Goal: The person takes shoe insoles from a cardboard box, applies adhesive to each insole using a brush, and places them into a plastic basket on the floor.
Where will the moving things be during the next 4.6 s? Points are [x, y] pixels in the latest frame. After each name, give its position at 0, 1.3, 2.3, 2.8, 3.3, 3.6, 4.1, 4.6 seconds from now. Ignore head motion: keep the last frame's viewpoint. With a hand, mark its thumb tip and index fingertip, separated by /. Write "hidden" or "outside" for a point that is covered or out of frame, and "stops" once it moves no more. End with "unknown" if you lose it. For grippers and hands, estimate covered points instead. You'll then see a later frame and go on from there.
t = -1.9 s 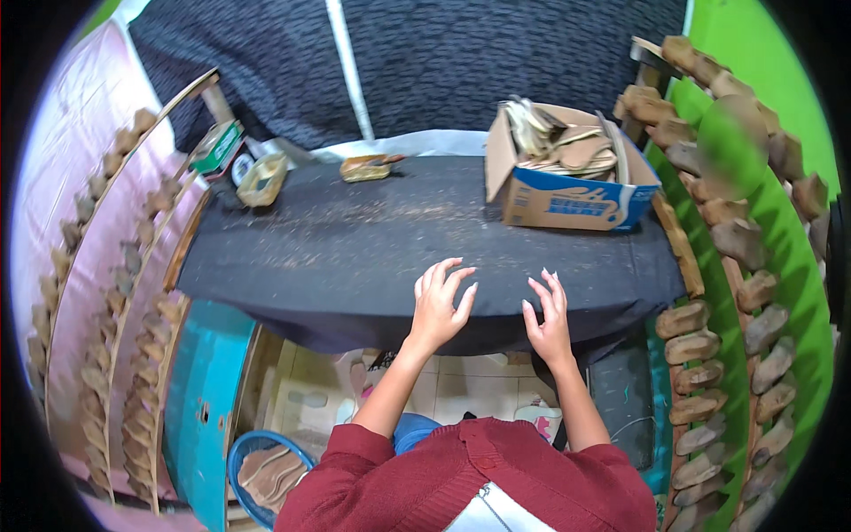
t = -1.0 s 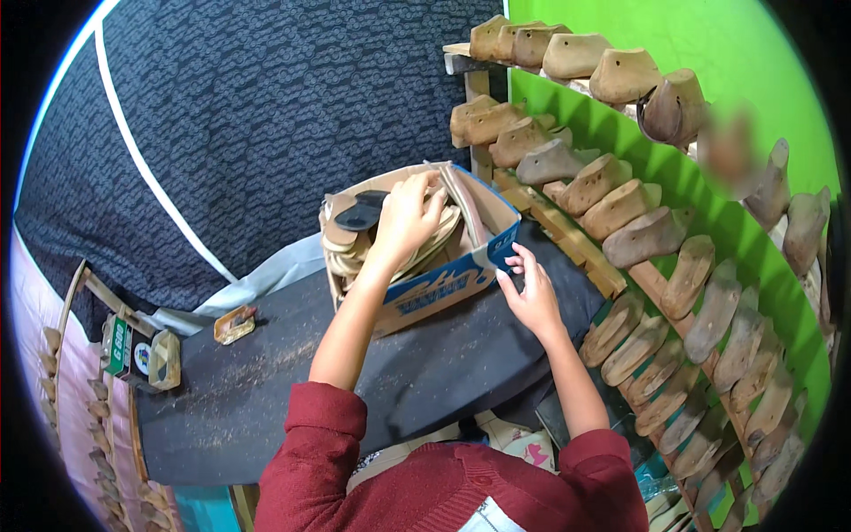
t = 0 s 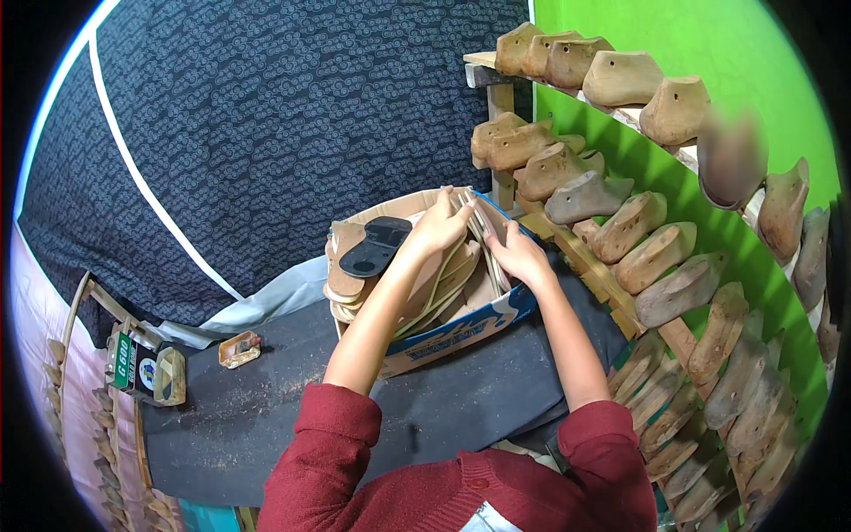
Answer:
pink insole with red lettering: [484, 242] [305, 465] [246, 416] stops
glue brush with red handle: [249, 343] [249, 343] [249, 343] [235, 333] [247, 369] [242, 400] [248, 398] [264, 408]
left hand: [475, 206]/[450, 190] [233, 446]/[254, 418] [204, 397]/[217, 384] [209, 388]/[224, 377] [205, 389]/[224, 376] stops
right hand: [492, 237]/[514, 228] [362, 479]/[347, 448] [274, 322]/[282, 325] [242, 330]/[243, 326] [254, 394]/[248, 384] [245, 418]/[242, 406] [253, 404]/[254, 393] [262, 405]/[266, 404]

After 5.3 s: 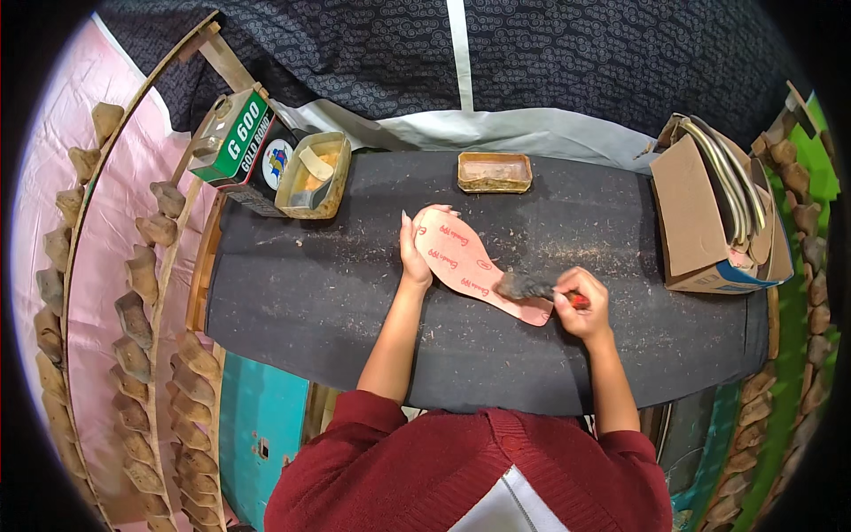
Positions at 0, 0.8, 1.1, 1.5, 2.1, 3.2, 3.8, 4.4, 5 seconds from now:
pink insole with red lettering: [473, 267] [469, 265] [475, 268] [459, 246] [476, 265] hidden [477, 268] [477, 268] hidden
glue brush with red handle: [543, 291] [519, 285] [573, 301] [493, 278] [565, 315] [510, 303] [572, 326] [572, 328] [570, 314]
right hand: [557, 294]/[565, 289] [531, 296]/[540, 286] [582, 298]/[591, 297] [510, 298]/[518, 282] [573, 318]/[581, 312] [520, 308]/[530, 305] [582, 323]/[592, 325] [585, 328]/[592, 329] [587, 311]/[594, 304]

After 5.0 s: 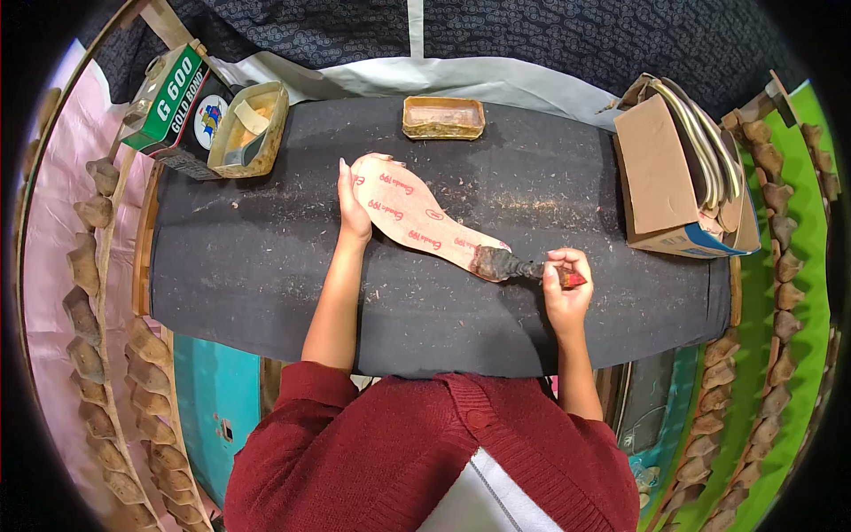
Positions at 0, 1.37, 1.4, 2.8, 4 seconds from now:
glue brush with red handle: [527, 270] [545, 275] [551, 274] [549, 261] [554, 232]
right hand: [546, 267]/[553, 259] [568, 267]/[569, 269] [574, 265]/[574, 268] [580, 243]/[578, 246] [579, 220]/[575, 224]

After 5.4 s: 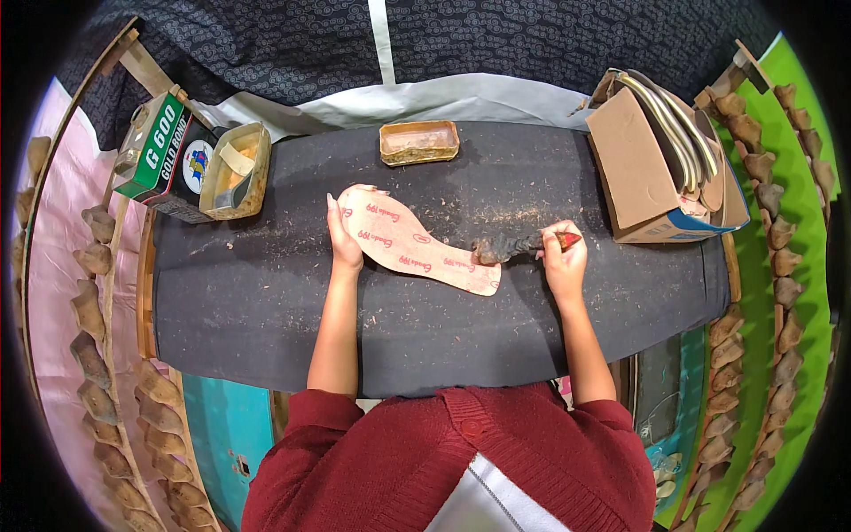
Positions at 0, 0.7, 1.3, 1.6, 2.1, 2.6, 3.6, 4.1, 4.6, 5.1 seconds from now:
pink insole with red lettering: [412, 245] [412, 243] [412, 242] [413, 242] [415, 242] [415, 239] [413, 234] [319, 348] [311, 531] outside
glue brush with red handle: [525, 246] [549, 261] [551, 265] [538, 210] [452, 131] [462, 126] stops
right hand: [547, 229]/[547, 233] [569, 247]/[571, 252] [571, 250]/[571, 254] [570, 195]/[566, 199] [468, 114]/[468, 119] [475, 110]/[476, 115] [534, 193]/[509, 199] [435, 303]/[405, 331] [330, 470]/[334, 485] [358, 488]/[368, 494]

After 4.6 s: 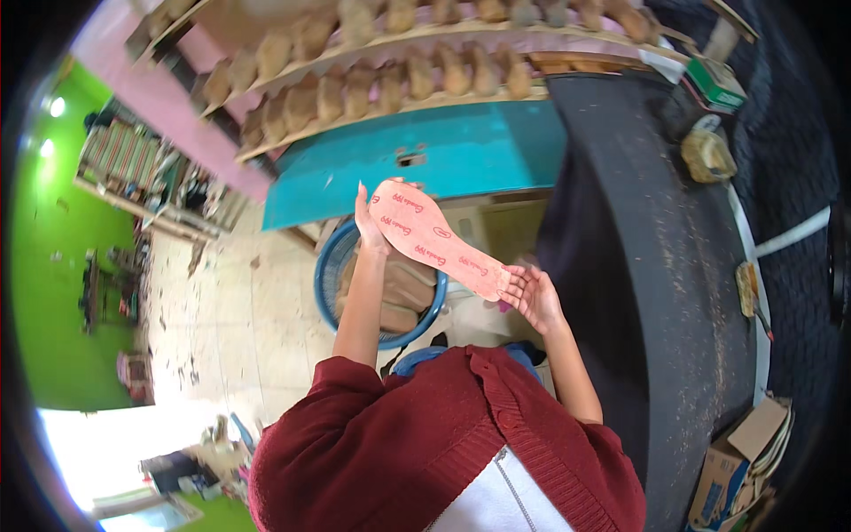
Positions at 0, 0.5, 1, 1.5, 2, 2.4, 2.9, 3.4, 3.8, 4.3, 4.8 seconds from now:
pink insole with red lettering: [435, 243] [373, 303] [382, 310] [395, 304] [381, 302] stops
left hand: [362, 183]/[402, 180] [320, 281]/[338, 268] [332, 298]/[347, 286] [345, 289]/[351, 283] [419, 277]/[416, 263] [589, 321]/[601, 301] [696, 440]/[714, 430] [742, 473]/[760, 463] [759, 465]/[781, 452] [756, 472]/[788, 448] unknown
right hand: [536, 264]/[510, 269] [454, 288]/[440, 299] [449, 306]/[438, 317] [458, 312]/[446, 321] [506, 310]/[489, 312] [636, 376]/[625, 362] [689, 489]/[691, 475] [726, 502]/[730, 495] [757, 472]/[759, 474] [765, 477]/[764, 470] [756, 491]/[756, 482]

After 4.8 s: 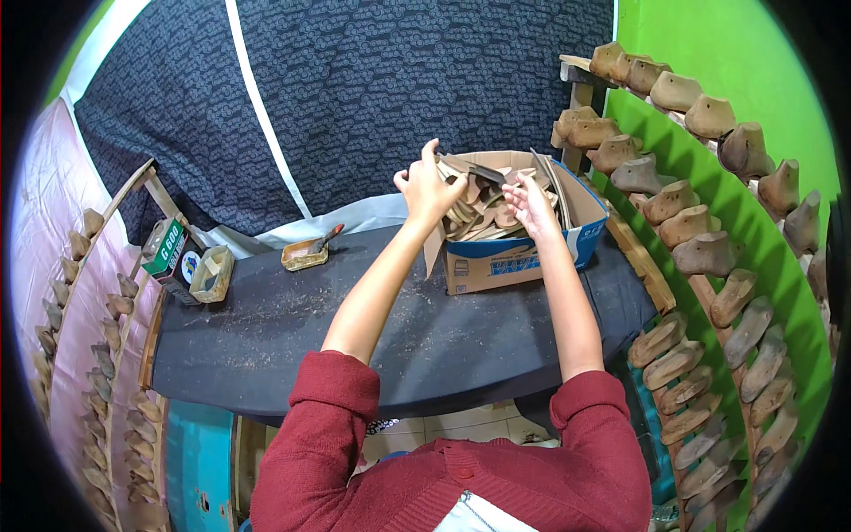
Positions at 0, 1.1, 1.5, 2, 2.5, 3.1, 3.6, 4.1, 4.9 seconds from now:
glue brush with red handle: [324, 239] [324, 239] [324, 239] [324, 239] [324, 239] [324, 239] [324, 239] [335, 243] [306, 229]
brown insole with pale toe: [451, 180] [361, 222] [282, 352] [327, 357] [323, 356] [298, 335] [300, 330] stops
left hand: [464, 178]/[432, 142] [370, 261]/[333, 235] [301, 366]/[274, 373] [325, 386]/[292, 381] [271, 351]/[267, 344] [257, 328]/[269, 329] [260, 322]/[270, 323] [264, 299]/[275, 301] [262, 302]/[269, 305]
right hand: [520, 173]/[513, 178] [456, 228]/[435, 237] [379, 306]/[366, 313] [396, 361]/[399, 338] [379, 391]/[375, 350] [361, 348]/[347, 317] [340, 295]/[340, 268] [344, 222]/[351, 228] [312, 222]/[311, 219]

